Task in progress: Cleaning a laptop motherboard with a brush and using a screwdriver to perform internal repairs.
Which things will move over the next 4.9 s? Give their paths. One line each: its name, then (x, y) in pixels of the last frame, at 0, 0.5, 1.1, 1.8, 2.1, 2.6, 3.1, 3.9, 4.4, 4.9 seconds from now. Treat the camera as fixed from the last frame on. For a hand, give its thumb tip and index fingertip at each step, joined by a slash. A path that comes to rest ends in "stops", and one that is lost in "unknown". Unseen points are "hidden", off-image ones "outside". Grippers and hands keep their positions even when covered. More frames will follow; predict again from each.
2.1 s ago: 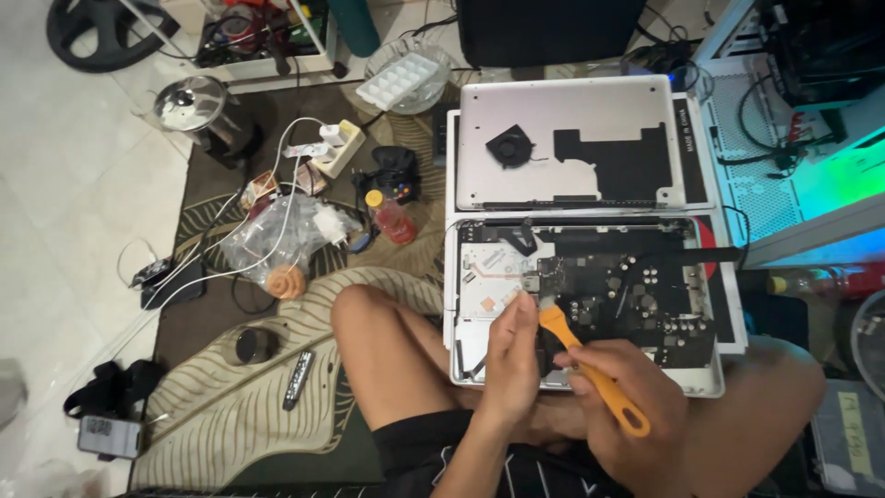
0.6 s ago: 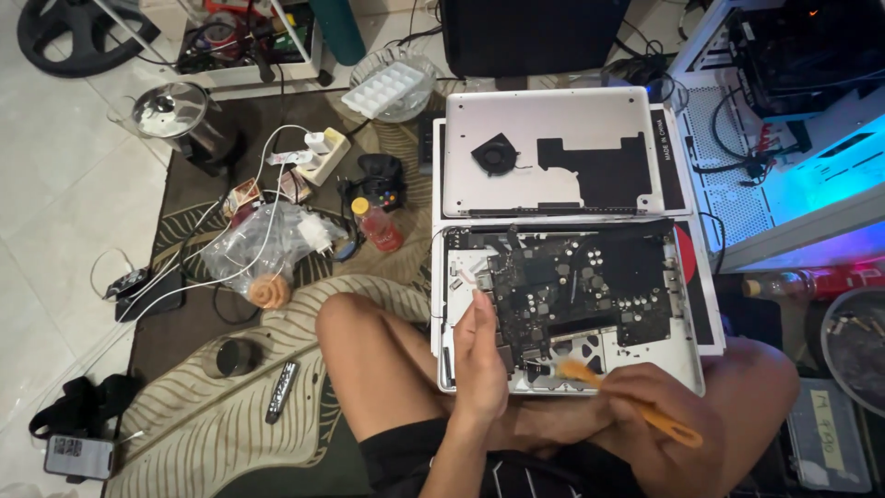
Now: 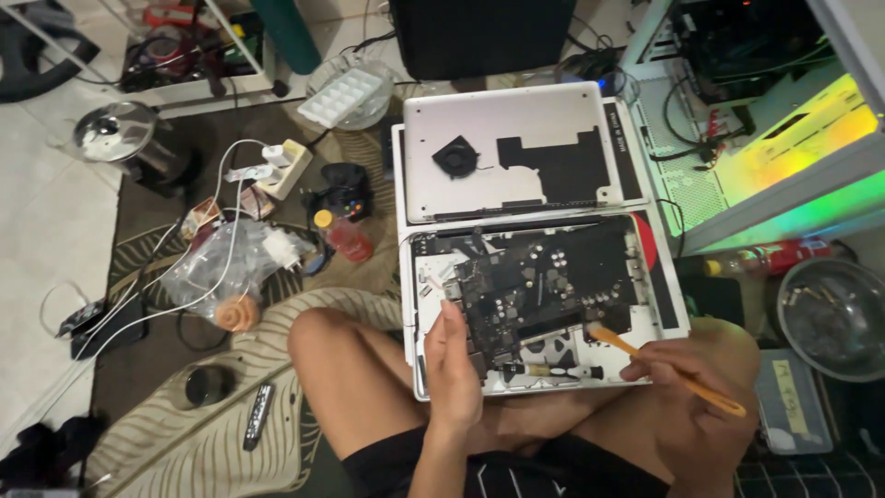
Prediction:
orange cleaning brush: (664, 368) (675, 370) (624, 372) (616, 355) (582, 368) (576, 396) (599, 406) (688, 373) (703, 367) (685, 371)
black laptop motherboard: (543, 295) (539, 293) (559, 295) (579, 312) (589, 311) (578, 306) (564, 304) (561, 299) stops
left hand: (445, 311)/(484, 294) (438, 309)/(479, 291) (463, 312)/(504, 299) (492, 323)/(519, 349) (500, 325)/(523, 350) (483, 321)/(521, 328) (470, 318)/(509, 306) (467, 315)/(509, 302) (458, 312)/(497, 296) (463, 313)/(507, 298)
right hand: (656, 368)/(647, 359) (670, 364)/(658, 360) (608, 383)/(605, 366) (597, 361)/(598, 343) (564, 377)/(561, 350) (562, 398)/(557, 382) (583, 410)/(577, 388) (674, 376)/(663, 362) (685, 373)/(677, 359) (673, 376)/(663, 367)

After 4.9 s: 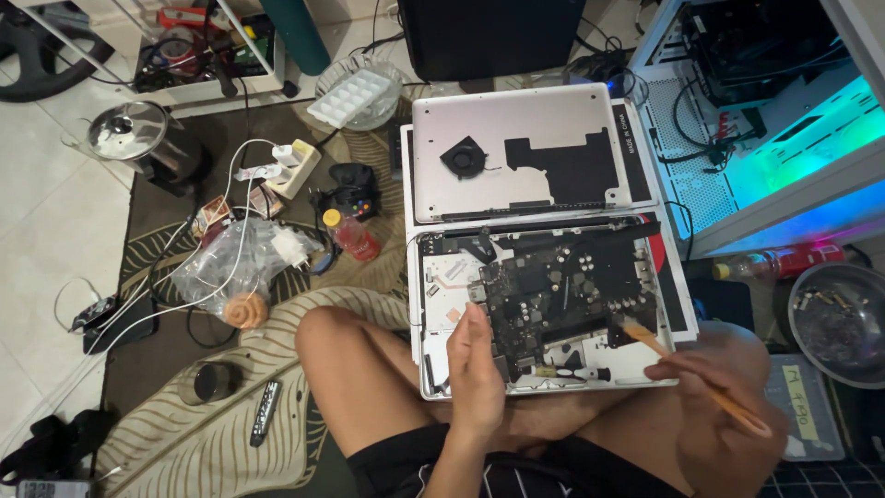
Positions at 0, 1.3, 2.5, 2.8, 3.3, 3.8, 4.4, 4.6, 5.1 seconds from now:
orange cleaning brush: (694, 375) (643, 364) (592, 393) (578, 423) (586, 443) (639, 412) (674, 416) (696, 416) (648, 418)
black laptop motherboard: (566, 299) (598, 318) (602, 313) (597, 322) (576, 307) (567, 306) (589, 329) (594, 329) (562, 323)
left hand: (472, 313)/(516, 299) (510, 325)/(536, 351) (499, 323)/(539, 328) (476, 316)/(519, 304) (466, 324)/(508, 304) (471, 330)/(508, 315) (505, 367)/(542, 336) (507, 366)/(546, 341) (471, 357)/(497, 341)
right hand: (682, 379)/(672, 370) (622, 369)/(615, 350) (574, 402)/(564, 380) (556, 439)/(550, 411) (570, 454)/(563, 431) (623, 419)/(619, 395) (662, 422)/(654, 394) (680, 420)/(673, 396) (646, 420)/(636, 396)

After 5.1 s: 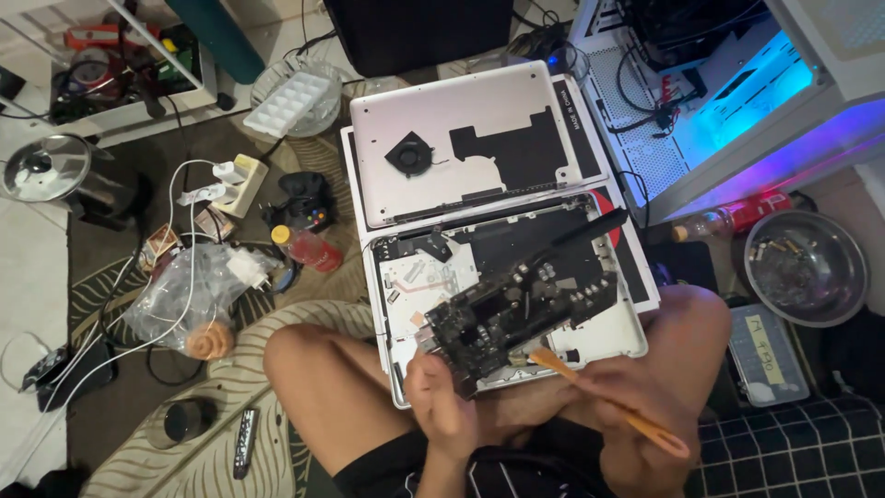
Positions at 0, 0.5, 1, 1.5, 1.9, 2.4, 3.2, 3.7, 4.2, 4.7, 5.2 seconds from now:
orange cleaning brush: (607, 401) (657, 369) (672, 371) (678, 368) (650, 367) (607, 381) (605, 366) (578, 364) (536, 402) (521, 401) (548, 384)
black laptop motherboard: (519, 314) (495, 311) (501, 307) (506, 308) (511, 306) (535, 301) (562, 314) (568, 318) (545, 298) (508, 289) (501, 291)
left hand: (429, 363)/(457, 341) (401, 355)/(423, 311) (402, 349)/(435, 314) (408, 342)/(442, 308) (416, 336)/(457, 303) (438, 334)/(482, 320) (479, 335)/(505, 360) (485, 333)/(514, 354) (455, 326)/(494, 320) (413, 327)/(457, 299) (405, 329)/(449, 302)
right hand: (605, 404)/(595, 380) (648, 381)/(640, 360) (670, 370)/(651, 353) (675, 361)/(659, 348) (640, 374)/(634, 353) (598, 386)/(589, 365) (595, 365)/(589, 351) (567, 384)/(558, 356) (523, 416)/(510, 393) (502, 420)/(497, 399) (535, 403)/(525, 383)

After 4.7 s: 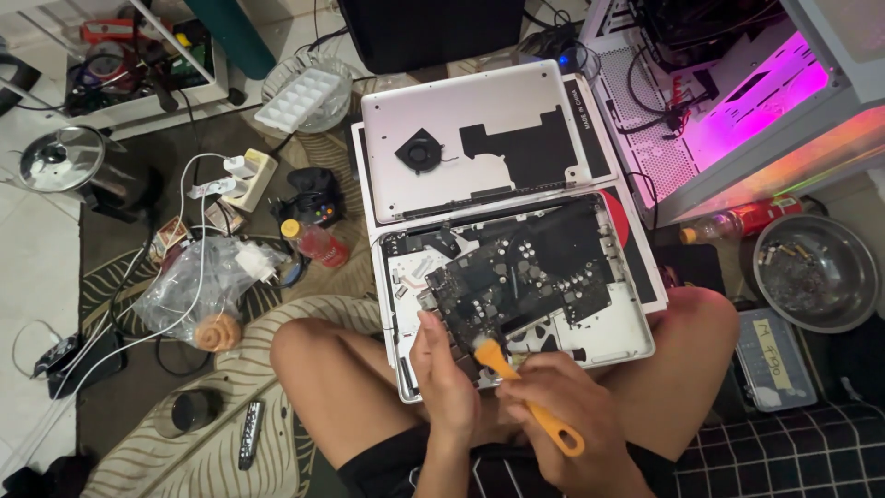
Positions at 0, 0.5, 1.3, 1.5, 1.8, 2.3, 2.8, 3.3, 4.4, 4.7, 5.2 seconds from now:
orange cleaning brush: (528, 394) (557, 379) (680, 303) (634, 268) (599, 251) (603, 238) stops
black laptop motherboard: (517, 285) (510, 287) (460, 285) (414, 282) (418, 291) (508, 257) (532, 253) (551, 251) (543, 253) (537, 257) (537, 257)
precision screwdriver with taped shaft: (535, 357) (535, 357) (535, 357) (535, 357) (535, 357) (535, 357) (535, 357) (535, 357) (535, 357) (535, 357) (559, 358)
left hand: (421, 319)/(466, 294) (414, 321)/(458, 296) (372, 326)/(408, 294) (327, 333)/(365, 301) (322, 335)/(356, 306) (431, 266)/(453, 256) (461, 253)/(441, 239) (506, 266)/(480, 240) (494, 286)/(473, 256) (491, 278)/(473, 256) (501, 270)/(496, 243)
right hand: (508, 414)/(504, 393) (541, 398)/(532, 378) (671, 309)/(683, 303) (637, 278)/(633, 268) (599, 267)/(596, 251) (573, 278)/(578, 250) (566, 266)/(573, 246) (596, 265)/(603, 245) (602, 256)/(605, 237) (559, 364)/(558, 336) (577, 370)/(572, 349)

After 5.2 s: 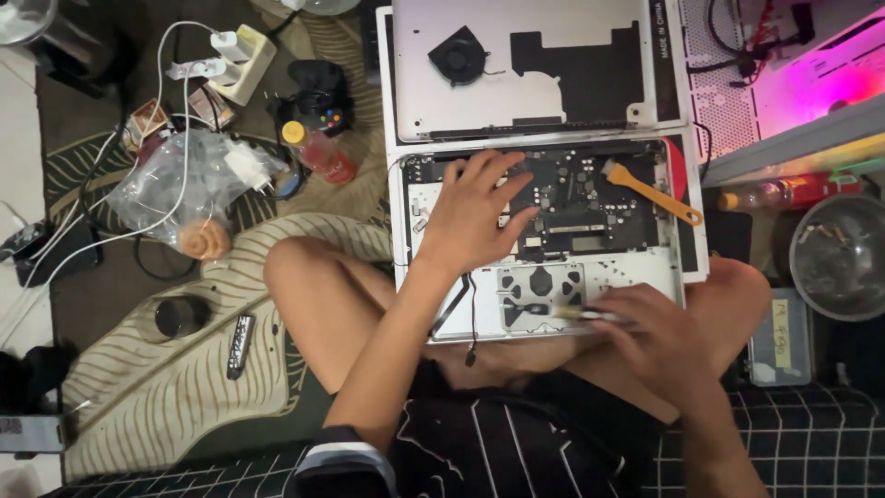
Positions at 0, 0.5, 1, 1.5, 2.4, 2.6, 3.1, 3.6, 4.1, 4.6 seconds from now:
precision screwdriver with taped shaft: (581, 314) (685, 202) (637, 182) (613, 186) (596, 181) (602, 178) (605, 177) (606, 176) (602, 178) (599, 179)
left hand: (534, 211)/(533, 178) (542, 213)/(536, 174) (558, 237)/(553, 187) (556, 235)/(551, 201) (557, 233)/(550, 203) (559, 228)/(550, 198) stops
right hand: (597, 328)/(595, 306) (685, 213)/(737, 161) (628, 197)/(667, 146) (600, 187)/(631, 168) (596, 176)/(613, 166) (611, 190)/(613, 159) (594, 192)/(606, 155) (596, 185)/(601, 160) (595, 189)/(596, 166) (586, 180)/(604, 164)

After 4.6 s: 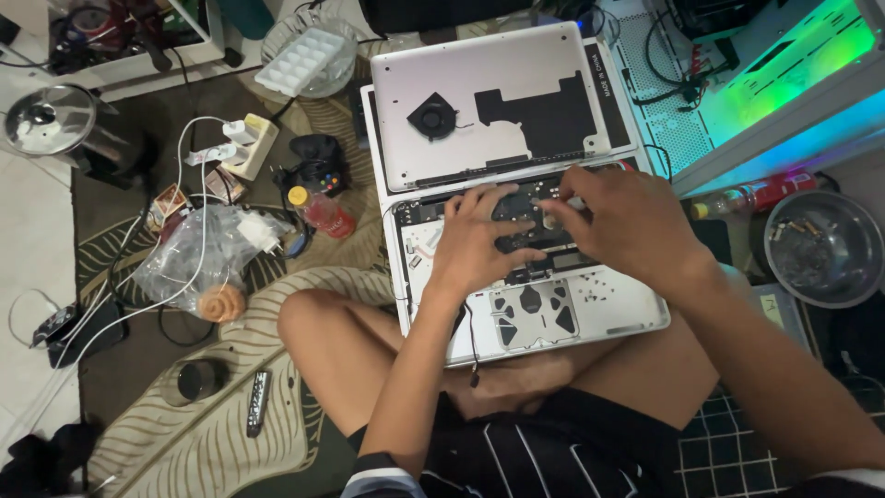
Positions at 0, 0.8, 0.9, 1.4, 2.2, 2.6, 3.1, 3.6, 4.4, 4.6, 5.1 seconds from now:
precision screwdriver with taped shaft: (564, 212) (568, 215) (569, 214) (638, 275) (649, 345) (606, 356) (602, 357) (604, 373) (617, 372) (619, 370) (644, 218)
left hand: (541, 259)/(533, 228) (543, 263)/(531, 234) (543, 263)/(532, 234) (560, 288)/(559, 284) (482, 337)/(493, 308) (484, 330)/(485, 310) (486, 337)/(499, 315) (514, 340)/(519, 329) (525, 343)/(521, 334) (532, 342)/(528, 333) (556, 241)/(534, 197)
right hand: (554, 214)/(569, 198) (573, 231)/(569, 195) (568, 225)/(571, 195) (665, 268)/(667, 258) (671, 347)/(685, 340) (620, 359)/(629, 347) (614, 361)/(626, 347) (627, 380)/(644, 369) (633, 385)/(662, 377) (628, 385)/(663, 369) (634, 225)/(668, 200)

